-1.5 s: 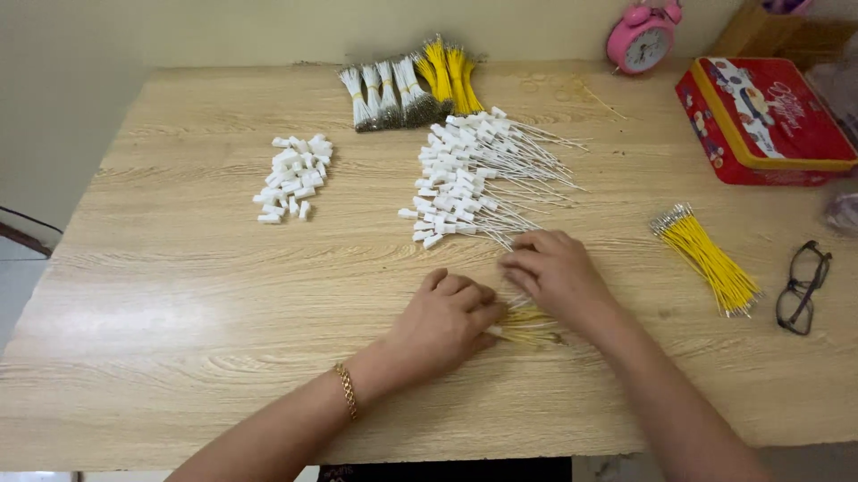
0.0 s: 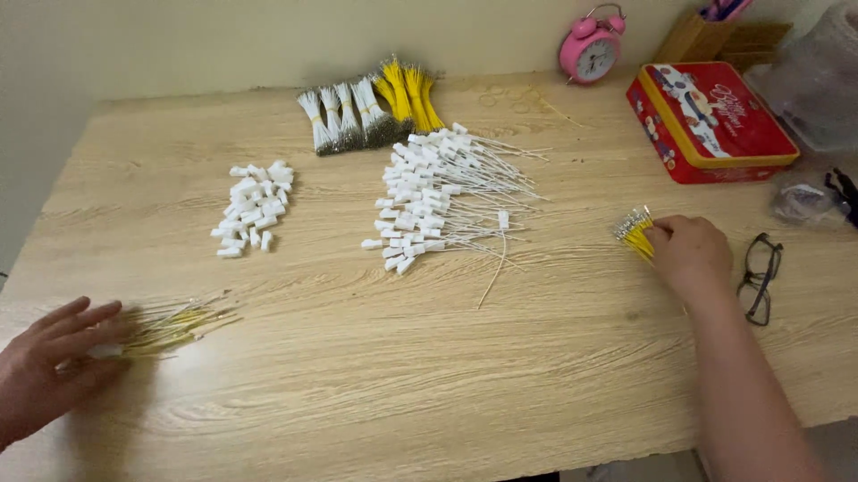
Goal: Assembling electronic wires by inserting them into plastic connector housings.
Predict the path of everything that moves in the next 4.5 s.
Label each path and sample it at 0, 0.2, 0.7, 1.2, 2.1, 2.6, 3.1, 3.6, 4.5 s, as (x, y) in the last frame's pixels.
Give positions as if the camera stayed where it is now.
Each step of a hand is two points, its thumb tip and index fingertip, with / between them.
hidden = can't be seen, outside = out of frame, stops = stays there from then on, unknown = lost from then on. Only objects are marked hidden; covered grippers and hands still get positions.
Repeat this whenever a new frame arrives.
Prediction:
small bunch of yellow wires: hidden (668, 227) (691, 219) (570, 201) (482, 238) (486, 239) (485, 240) (479, 243) (516, 206)
white connector with white wire: (503, 249) (503, 249) (501, 231) (487, 215) (445, 244) (448, 245) (450, 246) (453, 250) (433, 310)
single yellow wire: hidden hidden hidden hidden (460, 234) (466, 234) (466, 237) (465, 240) (462, 295)
left hand: (119, 371)/(127, 334) (229, 291)/(230, 252) (495, 221)/(502, 232) (479, 234)/(482, 208) (423, 240)/(437, 224) (426, 242)/(438, 231) (425, 244)/(441, 233) (434, 250)/(446, 241) (387, 212)/(386, 193)
right hand: (652, 231)/(658, 230) (657, 231)/(664, 233) (686, 229)/(688, 224) (547, 207)/(541, 203) (461, 243)/(458, 238) (468, 246)/(463, 241) (465, 251)/(456, 243) (462, 251)/(464, 251) (497, 205)/(500, 211)

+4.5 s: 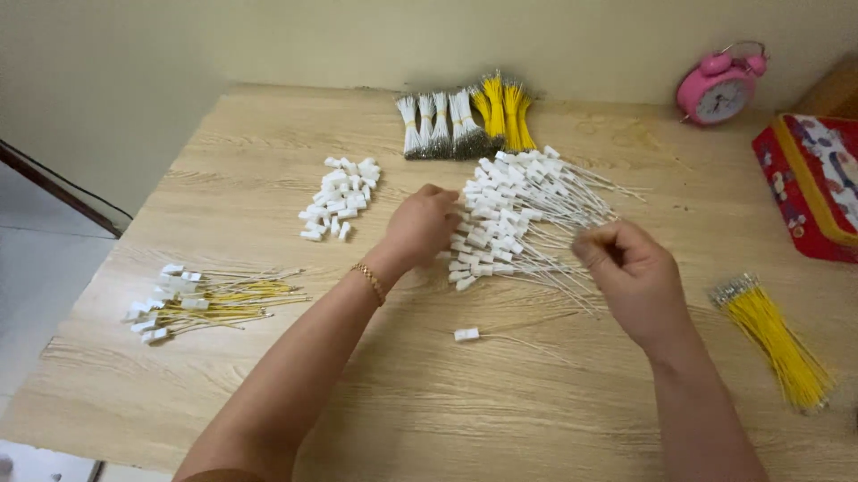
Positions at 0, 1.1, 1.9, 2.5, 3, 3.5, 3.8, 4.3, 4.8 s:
small bunch of yellow wires: (601, 244) (568, 270) (560, 272) (552, 280) (625, 229) (616, 240) (611, 242) (551, 260) (560, 269)
white connector with white wire: hidden (513, 261) (515, 276) (518, 281) (480, 342) stops
white connector with white wire: hidden hidden hidden hidden hidden hidden (525, 226) (507, 263) (512, 272)
single yellow wire: hidden (553, 272) (543, 275) (533, 276) (511, 321) stops
left hand: (458, 222)/(460, 203) (494, 256)/(502, 247) (496, 260)/(505, 259) (499, 265)/(503, 260) (512, 246)/(514, 235) (530, 216)/(527, 209) (524, 238)/(526, 223) (492, 263)/(496, 247) (496, 273)/(505, 259)
right hand: (578, 240)/(581, 246) (537, 278)/(543, 268) (535, 283)/(530, 279) (526, 282)/(526, 282) (615, 219)/(604, 226) (590, 239)/(589, 231) (587, 239)/(584, 239) (541, 265)/(527, 257) (537, 277)/(535, 271)

